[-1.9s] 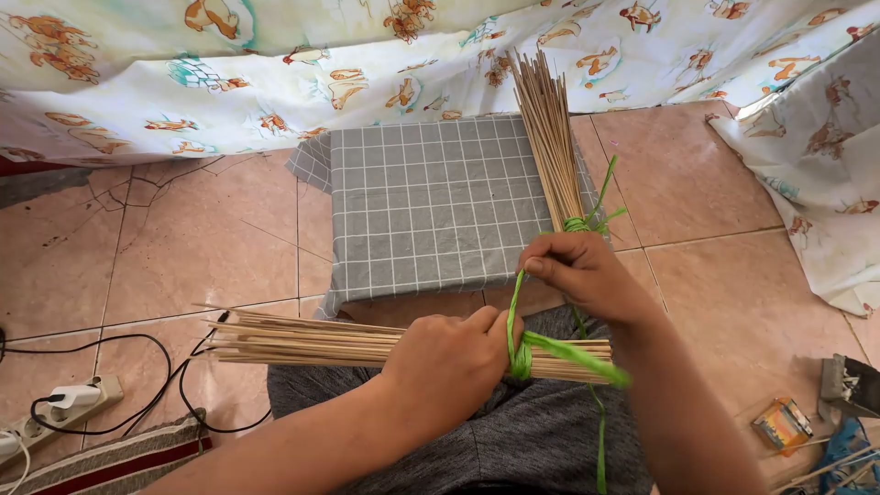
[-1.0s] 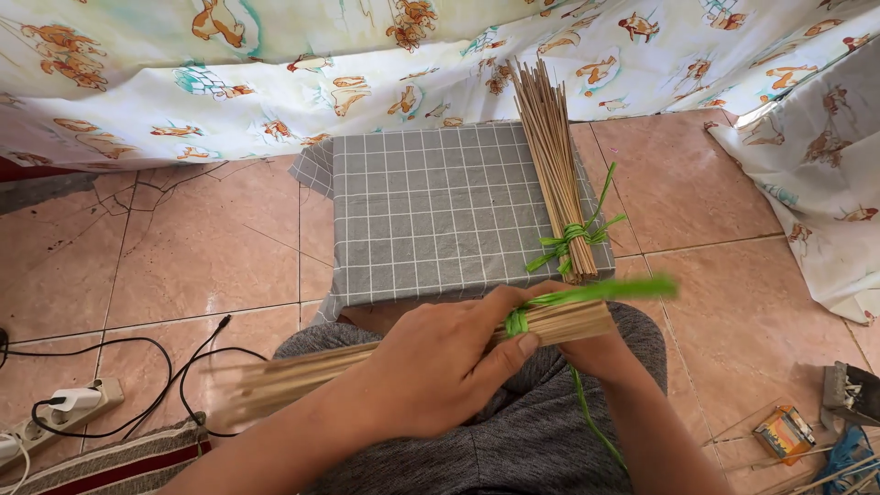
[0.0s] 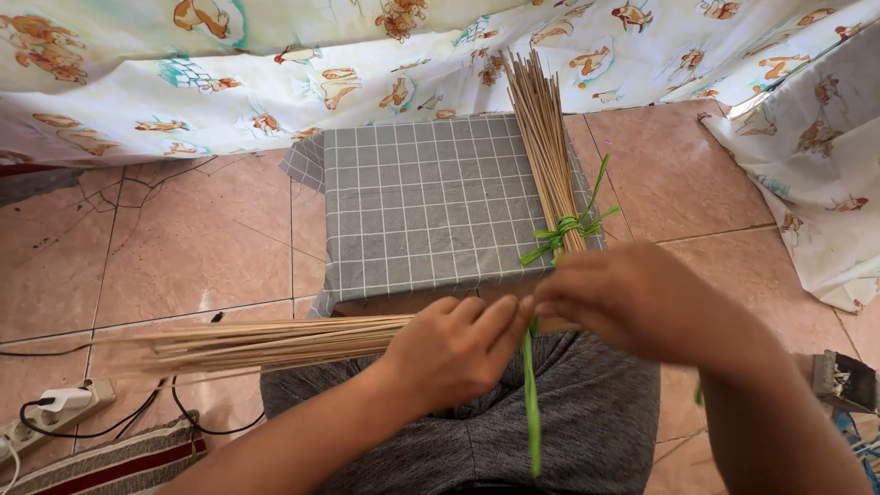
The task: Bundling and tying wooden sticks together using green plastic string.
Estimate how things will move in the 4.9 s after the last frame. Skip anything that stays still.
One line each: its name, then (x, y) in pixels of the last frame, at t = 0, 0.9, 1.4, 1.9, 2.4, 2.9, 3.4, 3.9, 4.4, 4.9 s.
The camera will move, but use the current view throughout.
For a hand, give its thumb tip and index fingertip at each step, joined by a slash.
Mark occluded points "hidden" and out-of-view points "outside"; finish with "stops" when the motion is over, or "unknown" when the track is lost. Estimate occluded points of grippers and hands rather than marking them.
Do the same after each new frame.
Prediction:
bundle of thin wooden sticks: (364, 337) (384, 338) (319, 356) (267, 313) (258, 280) (256, 323) (359, 346) (399, 391) (441, 342) (441, 331)
green plastic string: (529, 337) (532, 321) (484, 286) (479, 296) (501, 344) (471, 293) (506, 322) (480, 276) (479, 252) (479, 223)
left hand: (509, 323)/(528, 296) (518, 321)/(515, 334) (458, 289)/(459, 274) (469, 316)/(432, 309) (452, 343)/(439, 347) (423, 284)/(423, 291) (476, 328)/(461, 316) (482, 296)/(463, 277) (479, 242)/(482, 218) (474, 227)/(475, 227)
right hand: (544, 317)/(547, 306) (517, 285)/(516, 291) (494, 312)/(501, 337) (510, 351)/(509, 343) (545, 278)/(536, 275) (504, 371)/(496, 376) (497, 331)/(493, 336) (526, 299)/(525, 315) (491, 221)/(481, 235) (478, 223)/(477, 217)

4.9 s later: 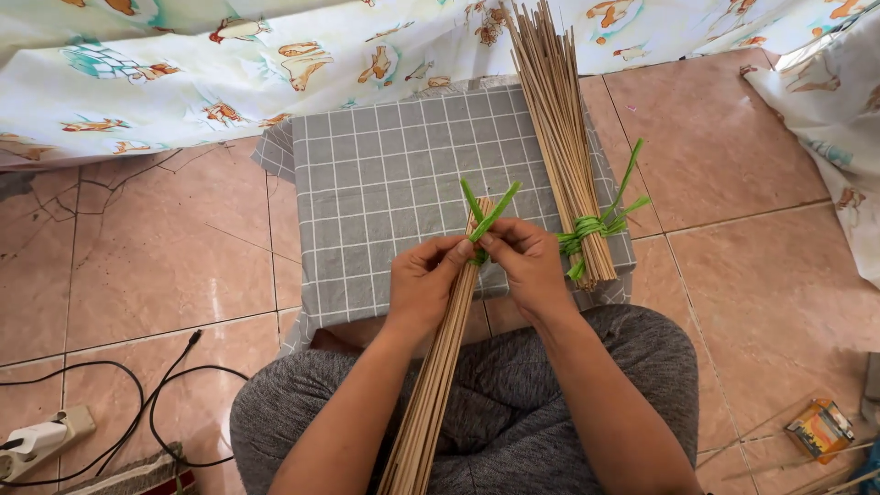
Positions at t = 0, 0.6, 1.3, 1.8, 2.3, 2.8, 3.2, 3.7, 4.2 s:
bundle of thin wooden sticks: (437, 368) (439, 370) (434, 372) (424, 371) (417, 365) (431, 372) (469, 353) (524, 231) (513, 167)
green plastic string: (478, 237) (473, 243) (465, 250) (450, 250) (446, 245) (458, 249) (560, 236) (555, 362) hidden
left hand: (472, 244)/(473, 242) (481, 245)/(478, 224) (472, 256)/(460, 263) (448, 238)/(457, 253) (416, 215)/(426, 229) (438, 226)/(445, 248) (354, 233)/(380, 222) (399, 242)/(388, 234) (404, 244)/(393, 237)
right hand: (478, 237)/(477, 227) (466, 250)/(466, 245) (479, 230)/(479, 192) (461, 257)/(462, 250) (486, 257)/(482, 283) (474, 282)/(447, 272) (571, 257)/(553, 230) (552, 337)/(574, 287) (516, 265)/(531, 219)

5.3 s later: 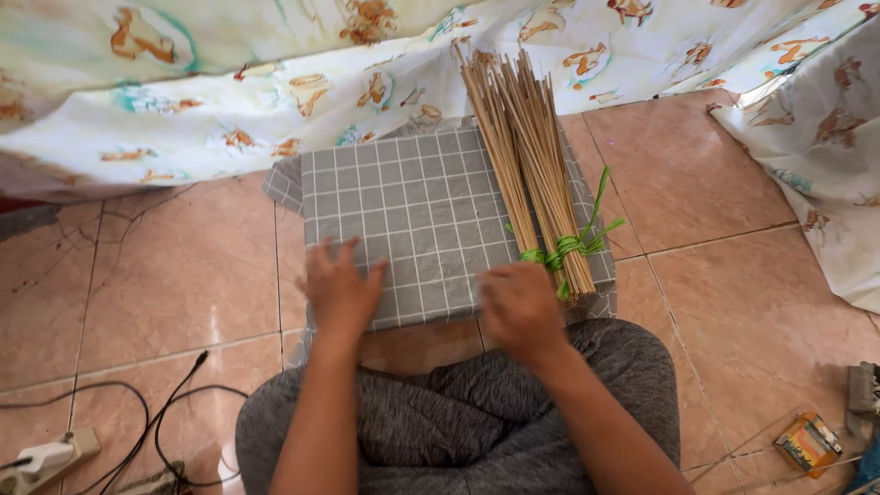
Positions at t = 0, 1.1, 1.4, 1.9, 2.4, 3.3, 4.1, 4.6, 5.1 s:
bundle of thin wooden sticks: (507, 179) (507, 179) (507, 179) (507, 179) (485, 196) (292, 256) (348, 260) (336, 228) (319, 223)
green plastic string: (533, 258) (533, 258) (533, 258) (533, 258) (497, 274) (230, 376) (282, 359) (281, 342) (286, 339)
left hand: (383, 264)/(357, 241) (339, 269)/(306, 250) (342, 269)/(308, 246) (349, 255)/(317, 226) (447, 275)/(437, 266) (237, 306)/(225, 300) (289, 303)/(275, 297) (278, 281)/(263, 279) (283, 278)/(263, 279)
right hand: (484, 293)/(478, 277) (602, 267)/(594, 236) (604, 263)/(594, 232) (602, 249)/(598, 229) (492, 297)/(501, 253) (529, 372)/(534, 327) (508, 377)/(513, 333) (504, 380)/(510, 333) (504, 384)/(508, 338)

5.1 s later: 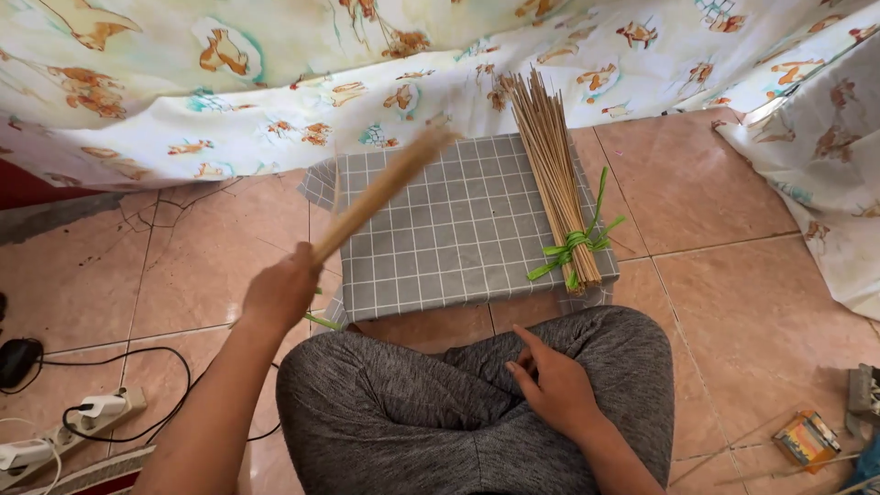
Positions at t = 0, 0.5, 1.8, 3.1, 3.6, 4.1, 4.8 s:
bundle of thin wooden sticks: (351, 220) (334, 219) (380, 251) (455, 107) (415, 127) (363, 148) (396, 177)
green plastic string: (319, 319) (326, 312) (312, 326) (470, 256) (449, 256) (446, 253) (437, 275)
left hand: (319, 265)/(302, 265) (312, 255)/(297, 262) (315, 272)/(309, 268) (458, 208)/(453, 214) (453, 224)/(450, 220) (455, 211)/(451, 208) (442, 212)/(435, 218)
right hand: (513, 369)/(518, 328) (512, 371)/(514, 328) (516, 372)/(515, 331) (484, 309)/(484, 291) (510, 283)/(502, 273) (443, 270)/(453, 232) (462, 270)/(444, 252)

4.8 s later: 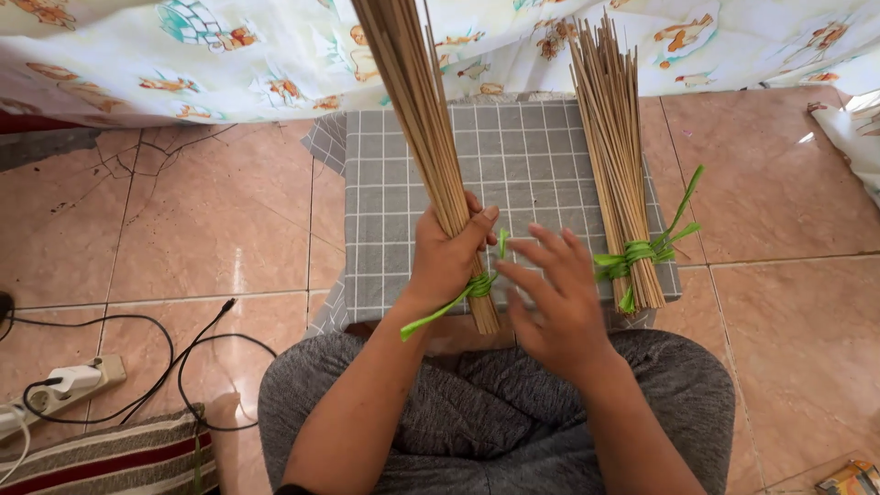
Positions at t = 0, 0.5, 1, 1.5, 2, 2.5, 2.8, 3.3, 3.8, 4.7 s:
bundle of thin wooden sticks: (433, 151) (432, 156) (436, 172) (432, 169) (439, 185) (379, 173) (387, 169) (411, 163) (318, 184) (382, 191)
green plastic string: (477, 286) (478, 294) (459, 297) (453, 303) (473, 305) (469, 295) (467, 298) (483, 299) (571, 269) (566, 279)
left hand: (493, 208)/(481, 214) (489, 212)/(481, 215) (492, 215)/(481, 218) (491, 216)/(480, 224) (476, 219)/(471, 227) (443, 197)/(448, 230) (455, 203)/(461, 234) (480, 207)/(479, 226) (383, 239)/(391, 250) (395, 218)/(362, 199)
right hand: (510, 285)/(493, 264) (497, 289)/(497, 285) (493, 289)/(489, 289) (479, 293)/(472, 290) (516, 286)/(518, 285) (669, 221)/(580, 203) (565, 225)/(491, 247) (457, 303)/(463, 280) (557, 263)/(556, 255) (545, 268)/(546, 260)

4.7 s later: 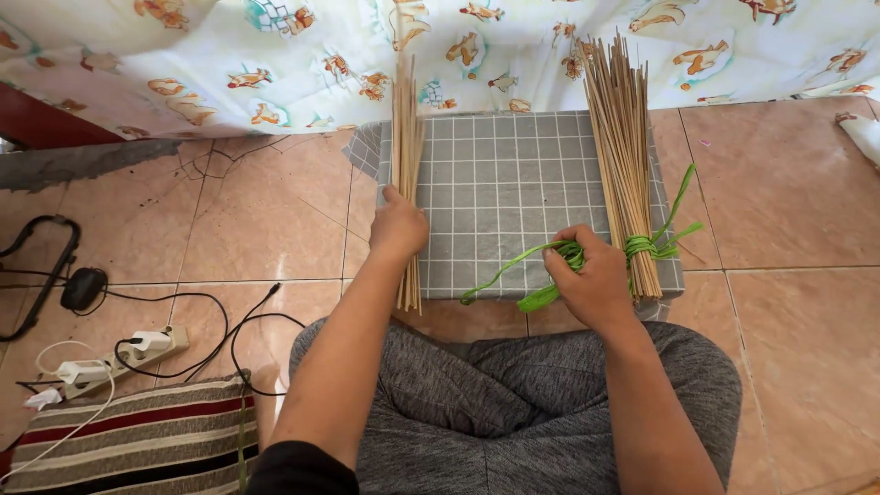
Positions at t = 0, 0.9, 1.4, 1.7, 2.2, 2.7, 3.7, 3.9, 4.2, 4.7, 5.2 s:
bundle of thin wooden sticks: (406, 186) (417, 182) (410, 173) (412, 173) (414, 175) (418, 172) (408, 195) stops
green plastic string: (561, 257) (557, 255) (593, 225) (602, 176) (500, 237) (519, 204) stops
stick bundle tied with green string: (627, 172) (627, 172) (627, 172) (627, 172) (627, 172) (627, 172) (463, 183) (462, 187) (415, 185) (418, 181) (427, 181)
left hand: (416, 211)/(388, 194) (457, 222)/(416, 191) (459, 200)/(411, 162) (460, 203)/(415, 169) (469, 220)/(424, 181) (469, 214)/(427, 179) (523, 218)/(537, 201) (524, 214)/(534, 200) (472, 198)/(467, 219) (472, 205)/(469, 227) (478, 206)/(476, 231)
right hand: (548, 253)/(550, 247) (539, 257)/(547, 251) (589, 217)/(594, 202) (640, 160)/(645, 151) (519, 242)/(507, 219) (633, 206)/(655, 199) (552, 276)/(530, 246) (551, 273)/(523, 250) (567, 270)/(571, 210) (505, 288)/(505, 284) (500, 293)/(495, 278)

